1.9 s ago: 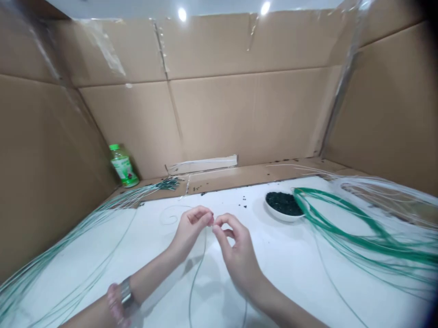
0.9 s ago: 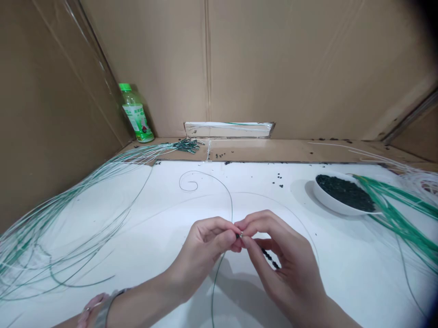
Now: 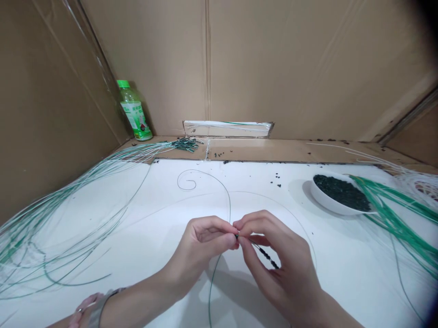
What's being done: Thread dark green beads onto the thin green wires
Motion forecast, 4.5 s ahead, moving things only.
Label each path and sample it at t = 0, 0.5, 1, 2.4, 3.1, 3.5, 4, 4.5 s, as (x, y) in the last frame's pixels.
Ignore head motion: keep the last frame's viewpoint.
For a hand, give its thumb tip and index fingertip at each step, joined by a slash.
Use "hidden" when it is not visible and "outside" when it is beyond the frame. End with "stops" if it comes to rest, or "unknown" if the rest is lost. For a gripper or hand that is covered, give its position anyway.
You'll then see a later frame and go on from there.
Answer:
thin green wire strung with beads, paired with a white strand: (211, 290) (211, 290) (210, 288) (210, 286) (206, 296) (207, 298) (212, 298) (211, 299)
small dark green bead: (237, 236) (237, 235) (232, 233) (235, 234) (230, 225) (233, 228) stops
left hand: (239, 237)/(236, 237) (241, 237)/(241, 240) (235, 232)/(231, 236) (238, 232)/(237, 239) (232, 225)/(230, 231) (233, 227)/(233, 233) (230, 230)/(232, 235) (231, 231)/(234, 237)

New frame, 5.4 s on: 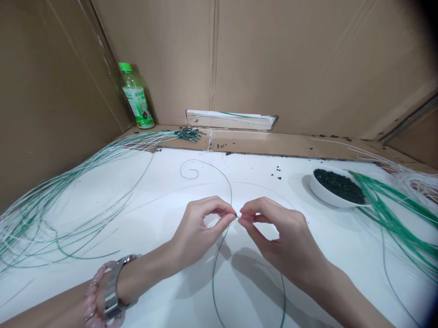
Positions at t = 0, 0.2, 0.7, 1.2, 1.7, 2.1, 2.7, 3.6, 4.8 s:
thin green wire strung with beads, paired with a white strand: (213, 273) (212, 273) (216, 274) (219, 276) (217, 274) (216, 270) (233, 245) (260, 269) (214, 284)
left hand: (232, 213)/(235, 220) (233, 214)/(236, 221) (233, 219)/(239, 225) (232, 219)/(237, 226) (231, 218)/(233, 225) (234, 217)/(231, 226) (246, 205)/(237, 205) (282, 174)/(281, 170) (239, 213)/(233, 204)
right hand: (250, 220)/(245, 223) (250, 220)/(244, 223) (250, 224)/(245, 227) (250, 223)/(243, 219) (239, 223)/(244, 210) (239, 224)/(237, 206) (251, 209)/(245, 208) (262, 208)/(258, 209) (244, 219)/(244, 221)

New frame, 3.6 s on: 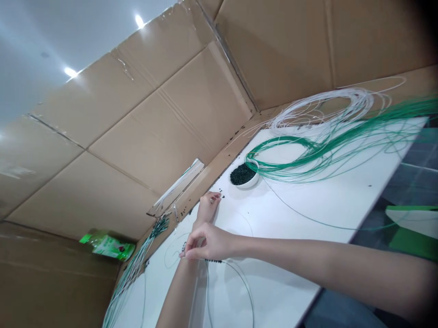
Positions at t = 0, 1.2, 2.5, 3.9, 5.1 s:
thin green wire strung with beads, paired with a white strand: (207, 296) outside outside outside outside
left hand: (221, 196)/(220, 192) (191, 267)/(189, 263) (193, 271)/(188, 267) (190, 271)/(186, 272) (193, 269)/(192, 270)
right hand: (186, 258)/(187, 260) (195, 267)/(194, 270) (196, 271)/(193, 275) (192, 269)/(195, 273) (197, 263)/(196, 271)

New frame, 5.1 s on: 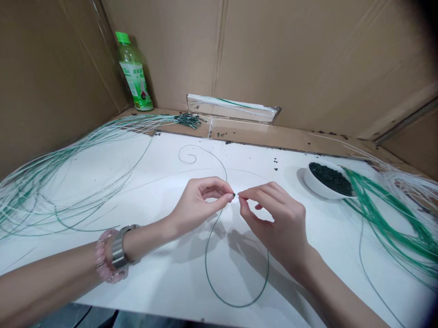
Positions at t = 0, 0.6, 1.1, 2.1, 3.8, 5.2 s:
thin green wire strung with beads, paired with a white strand: (206, 255) (209, 256) (209, 257) (212, 250) (243, 268) hidden
left hand: (234, 197)/(233, 197) (230, 199)/(232, 201) (238, 196)/(235, 196) (247, 187)/(243, 189) unknown
right hand: (245, 200)/(240, 205) (241, 201)/(236, 205) (238, 201)/(241, 200) (247, 190)/(248, 188) (282, 180)/(277, 182) unknown

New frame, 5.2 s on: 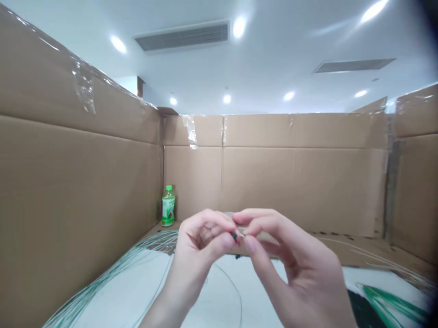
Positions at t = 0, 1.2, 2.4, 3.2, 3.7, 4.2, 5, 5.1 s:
thin green wire strung with beads, paired with a white strand: (240, 296) (223, 301) outside (226, 326) (220, 326) (222, 326) (222, 324) (222, 322)
small dark green bead: (234, 236) (236, 235) (238, 225) stops
left hand: (235, 234)/(233, 231) (239, 235)/(239, 236) (237, 225)/(239, 228) (235, 230)/(241, 232) stops
right hand: (247, 239)/(246, 248) (243, 241)/(238, 248) (249, 232)/(244, 236) (250, 230)/(247, 243) (247, 228)/(245, 237) stops

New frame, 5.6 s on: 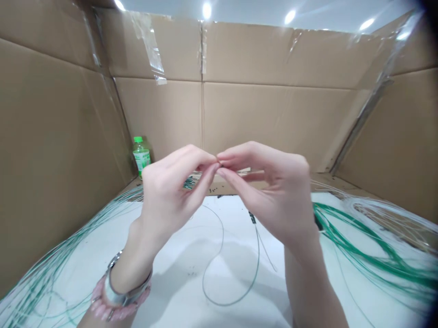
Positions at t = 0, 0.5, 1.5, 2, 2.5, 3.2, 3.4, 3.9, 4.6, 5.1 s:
thin green wire strung with beads, paired with a white strand: (205, 273) (255, 286) (278, 281) (265, 285) (230, 321) (225, 309) (225, 310) (226, 311) (226, 311) (226, 294)
small dark green bead: hidden hidden hidden hidden hidden (238, 256) (238, 257) (240, 260) (240, 257) (243, 234)
left hand: (216, 166)/(219, 174) (258, 194)/(254, 198) (288, 223)/(286, 217) (278, 223)/(276, 220) (242, 252)/(243, 253) (237, 255)/(243, 259) (237, 255)/(243, 260) (239, 261)/(241, 260) (240, 257)/(241, 257) (241, 236)/(243, 234)
right hand: (226, 169)/(219, 170) (267, 196)/(259, 199) (299, 210)/(293, 212) (289, 217)/(286, 220) (251, 254)/(253, 258) (242, 258)/(240, 261) (243, 259)/(241, 262) (245, 263)/(245, 265) (244, 261)/(246, 264) (248, 239)/(247, 242)

